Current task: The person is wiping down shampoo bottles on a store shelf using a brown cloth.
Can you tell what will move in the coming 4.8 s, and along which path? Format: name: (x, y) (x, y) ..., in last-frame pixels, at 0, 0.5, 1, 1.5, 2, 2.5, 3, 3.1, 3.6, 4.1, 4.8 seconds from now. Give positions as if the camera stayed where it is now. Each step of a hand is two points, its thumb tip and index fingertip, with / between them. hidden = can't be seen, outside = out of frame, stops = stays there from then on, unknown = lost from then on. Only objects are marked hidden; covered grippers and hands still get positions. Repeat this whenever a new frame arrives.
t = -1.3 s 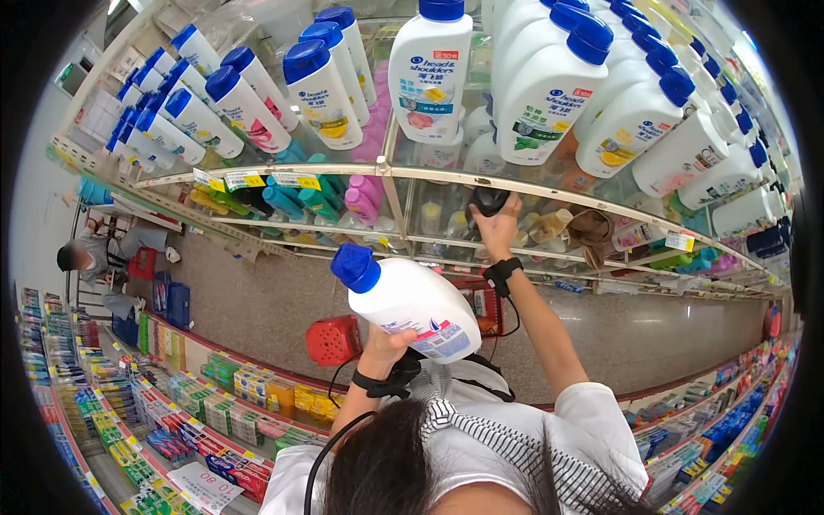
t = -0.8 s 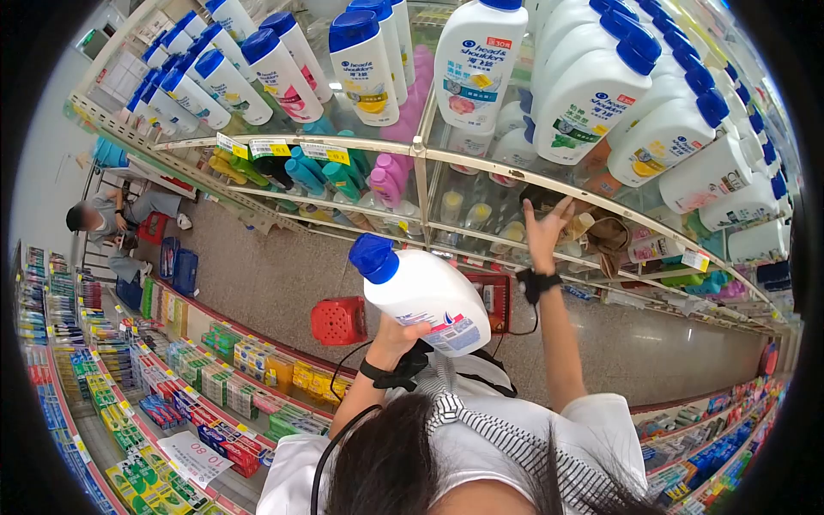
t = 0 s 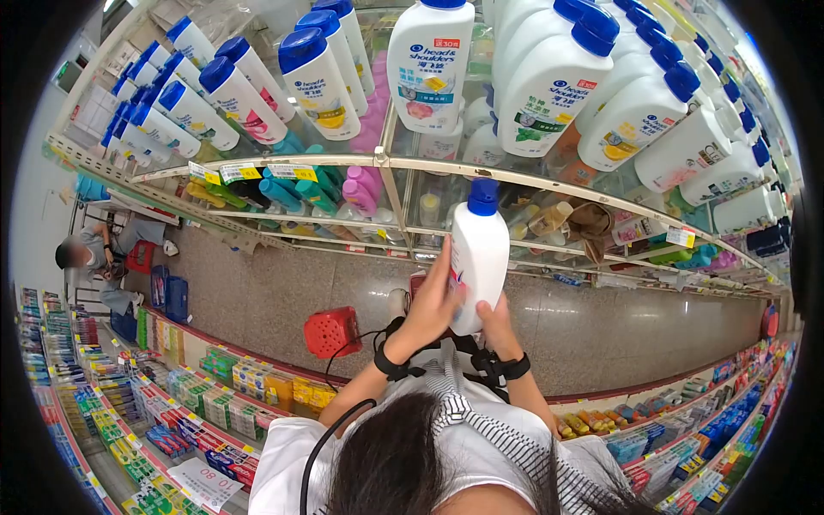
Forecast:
white pump shampoo bottle with blue top: (478, 257) (456, 258) (460, 207) (442, 178) (436, 171) stops
left hand: (476, 300)/(445, 240) (456, 290)/(450, 254) (451, 226)/(437, 190) (439, 198)/(426, 177) (415, 180)/(427, 178) (414, 172)/(415, 160) (414, 179)/(420, 170) (415, 178)/(418, 168) (414, 190)/(410, 185) (422, 203)/(416, 192) (427, 208)/(423, 200)
right hand: (474, 303)/(476, 271) (455, 294)/(481, 250) (455, 225)/(470, 195) (436, 207)/(444, 185) (429, 185)/(459, 154) (430, 193)/(429, 191) (431, 188)/(446, 164) (433, 194)/(448, 169) (438, 205)/(453, 186) (441, 205)/(456, 187) (444, 219)/(455, 195)

